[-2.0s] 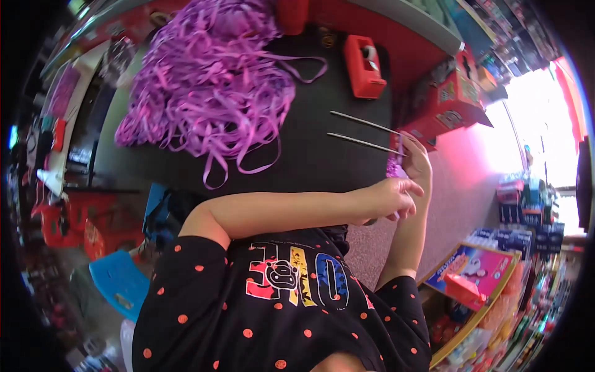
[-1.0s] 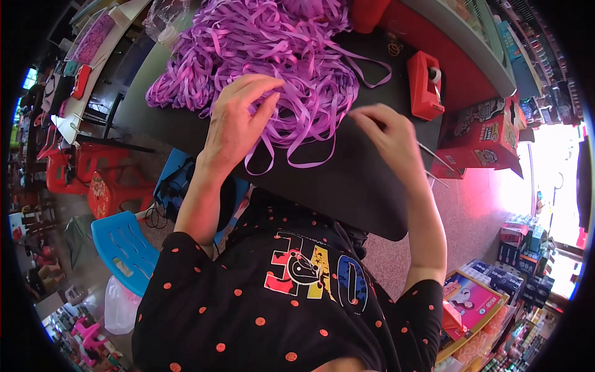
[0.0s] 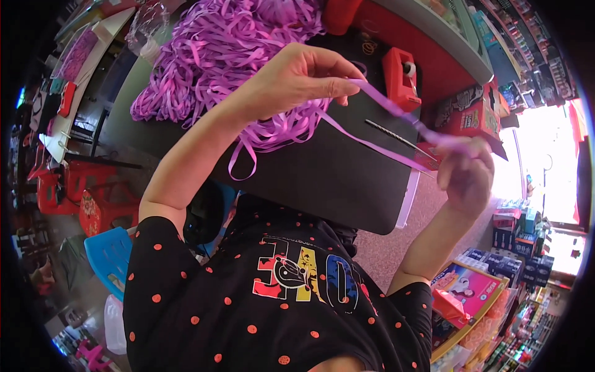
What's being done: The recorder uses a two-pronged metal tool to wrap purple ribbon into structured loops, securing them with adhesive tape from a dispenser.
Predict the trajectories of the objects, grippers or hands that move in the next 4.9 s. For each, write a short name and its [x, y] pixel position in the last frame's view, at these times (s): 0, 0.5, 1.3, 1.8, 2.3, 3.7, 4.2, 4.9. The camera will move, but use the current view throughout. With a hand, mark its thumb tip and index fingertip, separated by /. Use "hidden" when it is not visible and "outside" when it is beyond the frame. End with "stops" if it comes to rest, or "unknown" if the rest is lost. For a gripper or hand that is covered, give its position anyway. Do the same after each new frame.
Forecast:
purple ribbon strip: [409, 119] [442, 169] [443, 201] [444, 176] [413, 155] [399, 166] [396, 170] [387, 177]
left hand: [352, 88]/[361, 86] [443, 151]/[454, 139] [409, 146]/[428, 132] [452, 169]/[445, 168] [421, 146]/[421, 139] [416, 148]/[413, 144] stops
right hand: [483, 160]/[466, 159] [439, 183]/[425, 164] [464, 199]/[459, 188] [450, 182]/[446, 174] [413, 158]/[406, 154] [386, 175]/[388, 171] [377, 194]/[375, 190] [359, 214]/[361, 211]

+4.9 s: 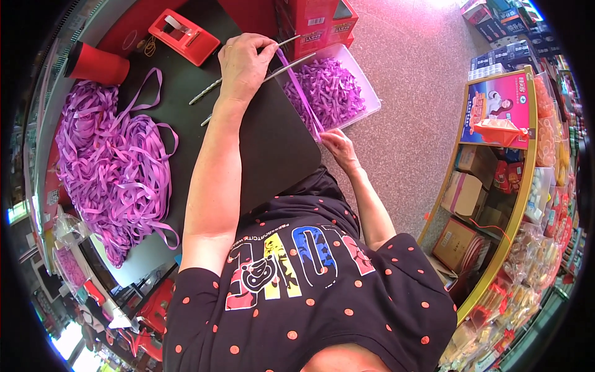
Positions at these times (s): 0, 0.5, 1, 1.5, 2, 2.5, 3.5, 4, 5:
purple ribbon strip: [300, 93] [320, 113] [330, 117] [261, 20] [284, 53] [300, 83] [278, 35] [296, 59] [287, 56]
left hand: [276, 46]/[273, 45] [277, 44]/[274, 43] [277, 43]/[274, 42] [274, 48]/[271, 45] [270, 56]/[275, 46] [272, 56]/[278, 46] [271, 56]/[274, 49] [275, 55]/[275, 49] [290, 60]/[318, 58]
right hand: [323, 142]/[323, 137] [352, 189]/[356, 184] [381, 195]/[383, 183] outside outside/[255, 6] [340, 103]/[326, 94] outside [318, 48]/[308, 41] [333, 48]/[311, 52]

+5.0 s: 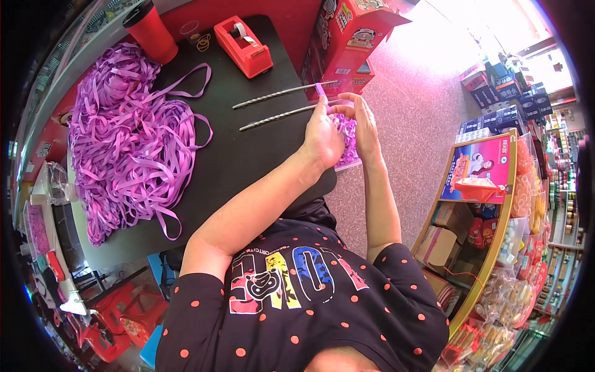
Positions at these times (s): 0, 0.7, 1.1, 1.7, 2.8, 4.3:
left hand: [324, 97]/[346, 101] [317, 98]/[344, 93] [325, 99]/[348, 100] [323, 96]/[341, 102] [347, 108]/[334, 99] [350, 114]/[335, 101]
right hand: [360, 96]/[340, 96] [275, 34]/[273, 39] [262, 33]/[267, 40] [270, 35]/[274, 39] [347, 86]/[353, 107] [327, 91]/[329, 95]

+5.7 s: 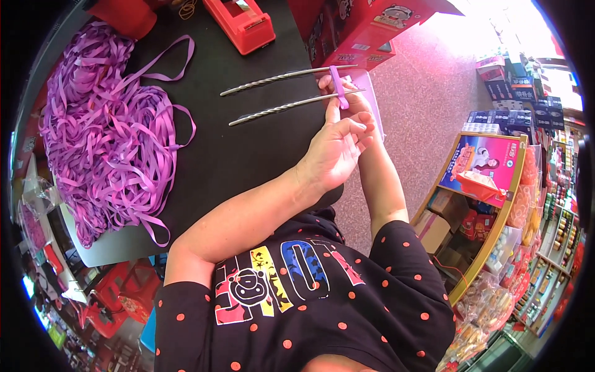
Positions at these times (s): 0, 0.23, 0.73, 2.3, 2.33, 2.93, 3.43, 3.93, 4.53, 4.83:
purple ribbon strip: [338, 87] [339, 88] [337, 89] [341, 86] [341, 86] [337, 77] [340, 77] [339, 78] [351, 74] [348, 74]
left hand: [362, 126]/[345, 91] [360, 127]/[348, 96] [361, 128]/[349, 92] [360, 124]/[354, 93] [360, 125]/[354, 92] [367, 137]/[340, 89] [368, 139]/[344, 88] [367, 134]/[351, 86] [336, 176]/[355, 137] [190, 166]/[188, 151]
right hand: [338, 85]/[323, 82] [341, 83]/[331, 82] [349, 74]/[340, 78] [349, 74]/[342, 76] [354, 74]/[347, 75] [332, 85]/[349, 69] [341, 82]/[353, 72] [344, 73]/[346, 79] [351, 61]/[344, 54] [348, 61]/[342, 54]

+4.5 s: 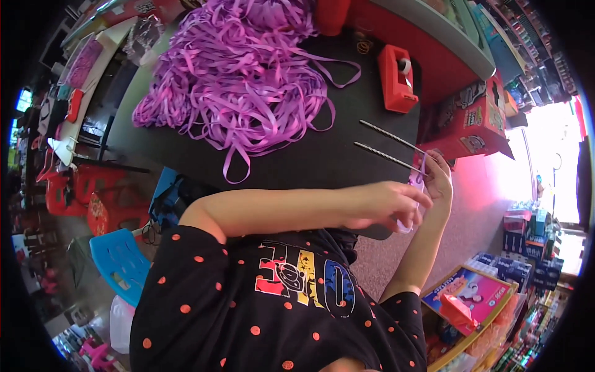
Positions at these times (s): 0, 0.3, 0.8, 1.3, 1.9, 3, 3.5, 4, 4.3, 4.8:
purple ribbon strip: [424, 165] [423, 163] [436, 175] hidden hidden hidden hidden hidden hidden hidden
purple ribbon strip: hidden hidden [326, 105] [436, 104] [408, 200] [430, 156] [415, 150] [416, 157] [415, 157] [410, 159]
left hand: [410, 211]/[424, 197] [312, 144]/[321, 134] [313, 112]/[315, 107] [490, 100]/[484, 103] [316, 126]/[335, 110] [426, 145]/[427, 144] [417, 137]/[420, 135] [420, 152]/[421, 147] stops
right hand: [430, 156]/[427, 149] [429, 154]/[426, 148] [439, 164]/[436, 160] [484, 165]/[483, 141] [467, 230]/[464, 215] [440, 165]/[437, 159] [420, 161]/[414, 160] [412, 163]/[405, 158] [420, 163]/[414, 155] [406, 158]/[406, 156]

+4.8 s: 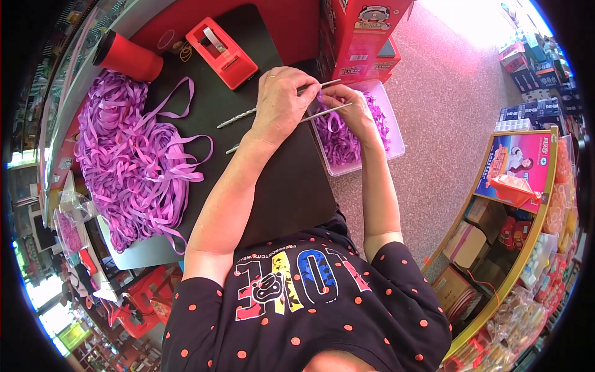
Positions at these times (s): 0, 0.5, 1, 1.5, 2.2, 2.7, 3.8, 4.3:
purple ribbon strip: [322, 99] [327, 108] [339, 104] [332, 114] [334, 136] [340, 158] [330, 77] [314, 67]
right hand: [321, 99]/[322, 95] [337, 129]/[338, 126] [356, 111]/[355, 109] [335, 136]/[338, 135] [344, 191]/[345, 185] [356, 230]/[360, 229] outside [308, 2]/[299, 7]

